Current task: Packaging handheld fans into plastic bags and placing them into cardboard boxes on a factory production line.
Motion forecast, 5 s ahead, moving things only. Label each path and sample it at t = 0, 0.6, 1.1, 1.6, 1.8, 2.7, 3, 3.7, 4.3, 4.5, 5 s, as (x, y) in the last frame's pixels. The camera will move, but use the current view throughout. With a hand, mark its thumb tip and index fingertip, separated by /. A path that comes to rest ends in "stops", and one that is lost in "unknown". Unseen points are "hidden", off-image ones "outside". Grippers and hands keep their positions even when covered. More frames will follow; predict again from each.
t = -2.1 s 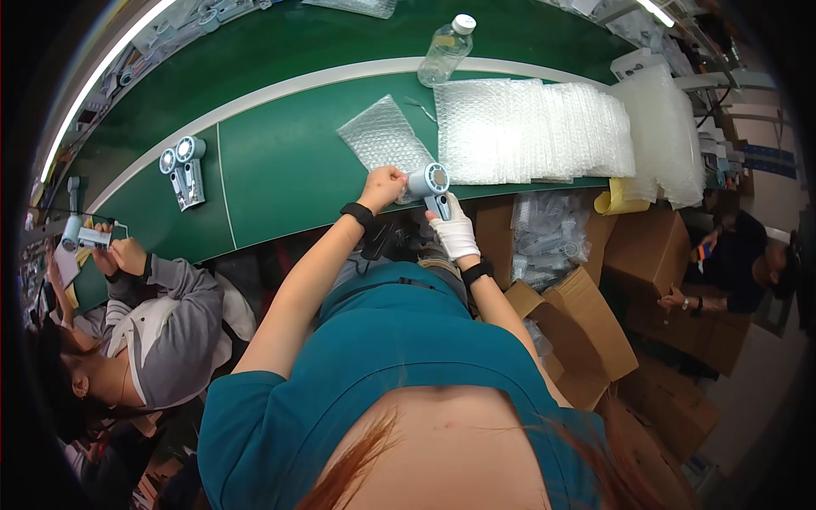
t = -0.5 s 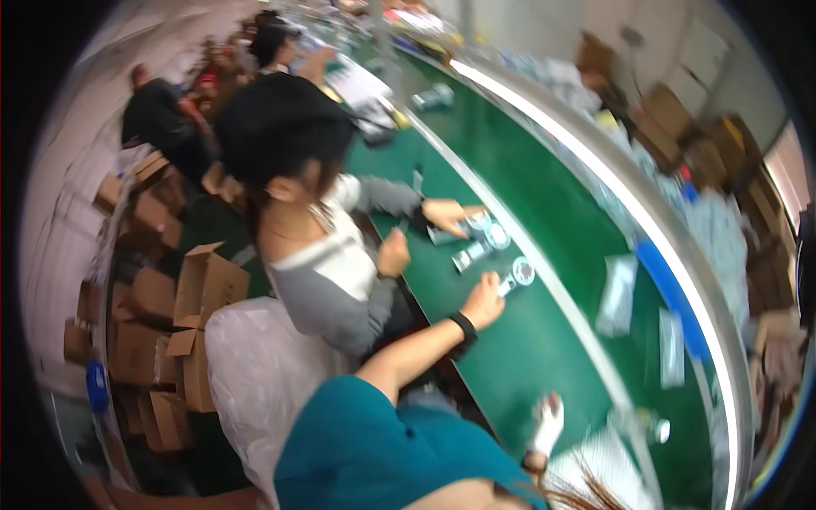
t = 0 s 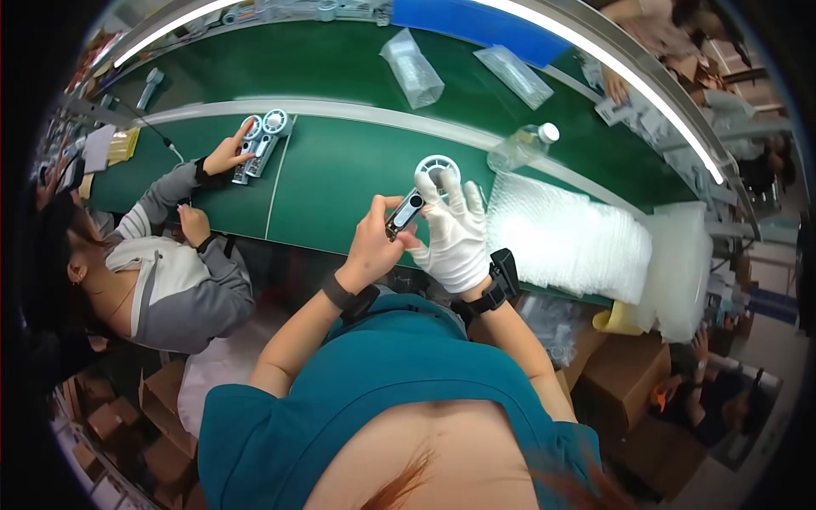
light blue handheld fan: (422, 194) (519, 235) (538, 269) (452, 252) (440, 246) (445, 240) (440, 219) (420, 204) (412, 63) stops
bubble wrap bag: hidden (524, 214) (457, 218) (439, 192) (411, 195) (400, 192) (416, 177) (417, 189) (412, 63) stops
light blue handheld fan: (268, 140) (268, 140) (268, 140) (268, 140) (268, 140) (268, 140) (268, 140) (268, 140) (318, 146) (385, 185) (482, 214)
left hand: (414, 227)/(398, 205) (494, 251)/(499, 231) (436, 264)/(444, 249) (439, 234)/(439, 233) (442, 226)/(441, 229) (434, 231)/(431, 231) (453, 245)/(450, 243) (396, 245)/(396, 235) (319, 177)/(307, 162) (378, 212)/(371, 191) (460, 255)/(462, 209)
right hand: (412, 223)/(435, 197) (539, 248)/(540, 226) (572, 292)/(554, 263) (457, 275)/(471, 257) (452, 276)/(464, 258) (448, 271)/(466, 253) (450, 256)/(462, 241) (408, 214)/(414, 193) (393, 218)/(403, 211) (381, 233)/(395, 216) (456, 237)/(495, 208)

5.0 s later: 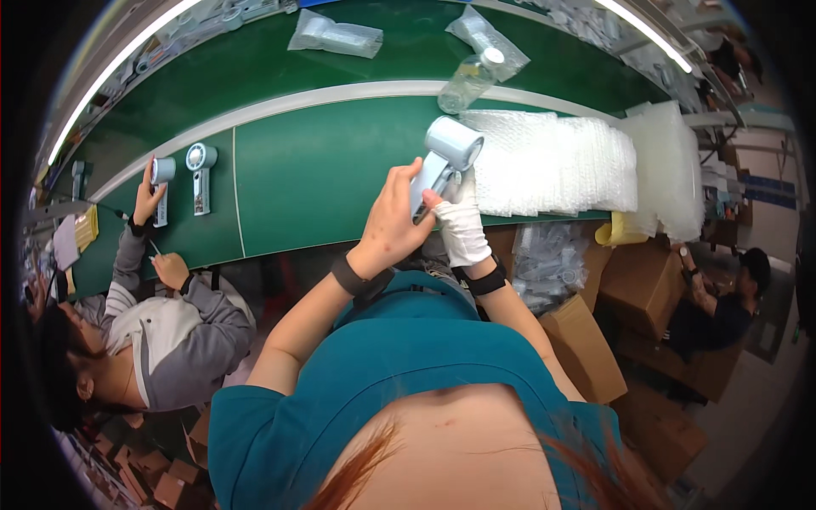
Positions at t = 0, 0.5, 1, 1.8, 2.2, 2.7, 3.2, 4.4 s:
light blue handheld fan: (441, 161) (571, 198) (491, 224) (461, 204) (390, 177) (270, 83) (331, 26) (331, 26)
bubble wrap bag: hidden (490, 155) (438, 156) (439, 164) (364, 157) (266, 81) (331, 26) (331, 26)
light blue handheld fan: (200, 175) (200, 175) (200, 175) (200, 175) (200, 175) (200, 175) (289, 155) (478, 201)
left hand: (434, 209)/(420, 162) (457, 215)/(476, 182) (441, 198)/(436, 198) (431, 211)/(431, 209) (394, 193)/(392, 197) (274, 177)/(250, 166) (293, 161)/(311, 155) (441, 186)/(441, 192)
right hand: (423, 191)/(457, 150) (532, 212)/(537, 187) (476, 252)/(487, 227) (453, 193)/(437, 202) (417, 186)/(412, 163) (312, 118)/(328, 78) (378, 194)/(377, 184) (468, 230)/(481, 210)

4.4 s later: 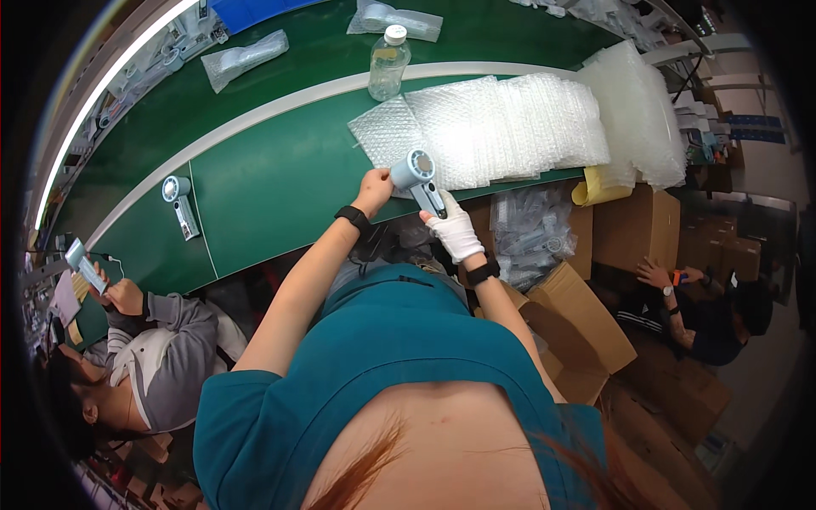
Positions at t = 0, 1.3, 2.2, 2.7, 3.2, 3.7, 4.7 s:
light blue handheld fan: (421, 181) (308, 159) (237, 96) (227, 93) (242, 74) stops
bubble wrap bag: (386, 136) (277, 154) (240, 91) (229, 92) (242, 74) stops
light blue handheld fan: (180, 204) (180, 204) (181, 205) (148, 228) (149, 210) (209, 204) (373, 191)
left hand: (394, 175)/(396, 182) (290, 170)/(287, 173) (203, 209)/(210, 211) (186, 240)/(193, 228) (198, 231)/(223, 209) (268, 240)/(283, 208) (379, 239)/(363, 192)
right hand: (422, 213)/(435, 191) (311, 180)/(314, 165) (215, 117)/(214, 101) (200, 107)/(205, 111) (206, 198)/(177, 158) (291, 185)/(271, 136) (444, 121)/(410, 102)

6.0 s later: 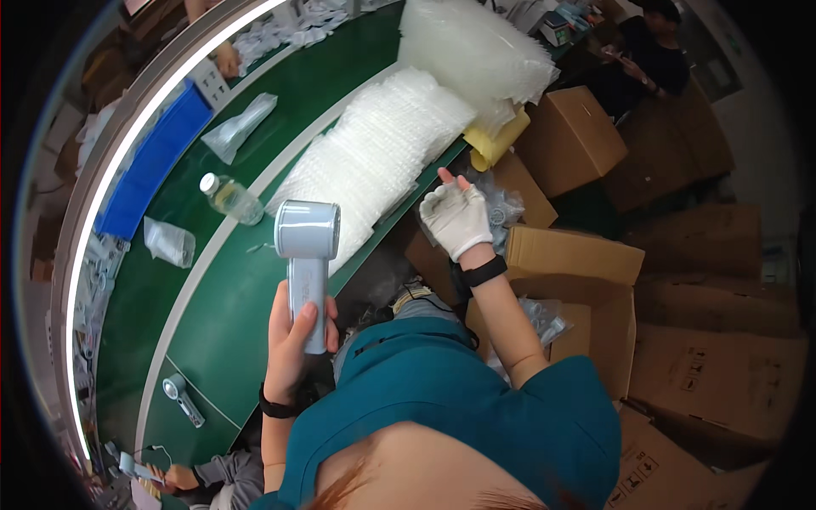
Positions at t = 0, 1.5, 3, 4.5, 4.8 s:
light blue handheld fan: (307, 265) (482, 121) (330, 200) (317, 275) (291, 270)
bubble wrap bag: hidden hidden (289, 226) (260, 268) (239, 266)
left hand: (310, 297)/(319, 276) (499, 138)/(479, 142) (356, 238)/(348, 216) (297, 285)/(295, 286) (282, 281)/(281, 282)
right hand: (460, 180)/(442, 172) (515, 130)/(514, 126) (352, 209)/(338, 221) (323, 286)/(330, 276) (301, 253)/(300, 275)

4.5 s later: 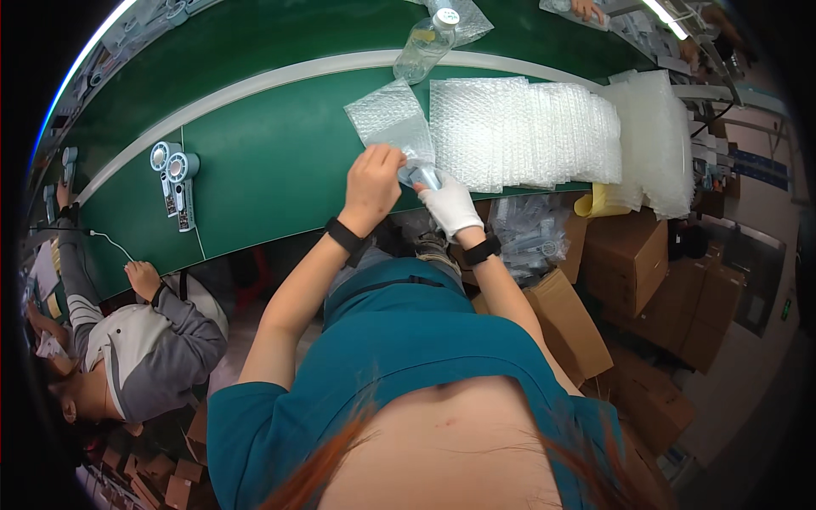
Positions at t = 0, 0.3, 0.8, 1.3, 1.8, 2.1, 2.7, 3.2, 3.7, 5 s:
light blue handheld fan: (418, 172) (423, 155) (434, 135) (460, 162) (529, 320) (490, 354) hidden hidden hidden hidden
bubble wrap bag: (391, 124) (380, 105) (433, 141) (456, 166) (537, 316) (495, 353) hidden hidden hidden hidden
light blue handheld fan: (184, 186) (184, 186) (184, 186) (184, 186) (164, 181) (178, 179) (631, 216) (668, 267) (479, 218) (242, 43)
bubble wrap bag: hidden hidden hidden hidden hidden hidden (521, 149) (437, 130) (365, 167) (251, 37)
left hand: (406, 168)/(406, 168) (411, 157)/(410, 158) (409, 132)/(404, 138) (413, 133)/(408, 132) (180, 183)/(155, 205) (198, 177)/(178, 187) (537, 214)/(541, 180) (430, 192)/(442, 167) (385, 177)/(385, 174) (286, 212)/(277, 204)
right hand: (417, 187)/(427, 183) (447, 149)/(416, 163) (428, 182)/(437, 185) (469, 190)/(477, 194) (528, 346)/(530, 343) (509, 376)/(506, 368) (547, 218)/(554, 183) (640, 239)/(595, 207) (433, 224)/(433, 190) (299, 87)/(302, 65)

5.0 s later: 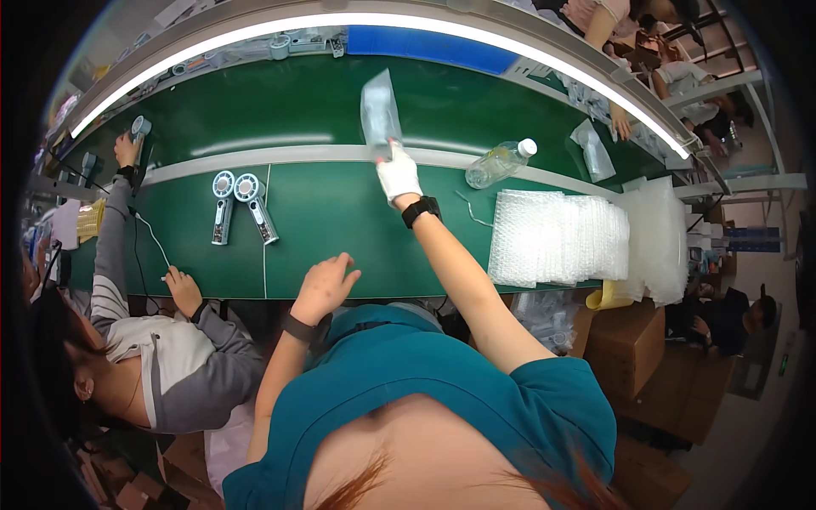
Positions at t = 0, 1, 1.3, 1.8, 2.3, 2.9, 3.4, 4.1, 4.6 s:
light blue handheld fan: (381, 119) (510, 99) stops
bubble wrap bag: (380, 113) (510, 99) stops
thin white plastic string: (473, 212) (469, 222) (468, 225) (394, 237) (432, 226) (438, 213) (411, 230) (424, 319) (454, 272)
left hand: (362, 273)/(353, 264) (456, 232)/(453, 224) (457, 231)/(454, 222) (292, 252)/(288, 253) (446, 225)/(445, 217) (437, 243)/(438, 236) (381, 231)/(376, 234) (404, 212)/(413, 223) (459, 244)/(451, 231)
right hand: (386, 165)/(391, 146) (463, 246)/(482, 218) stops

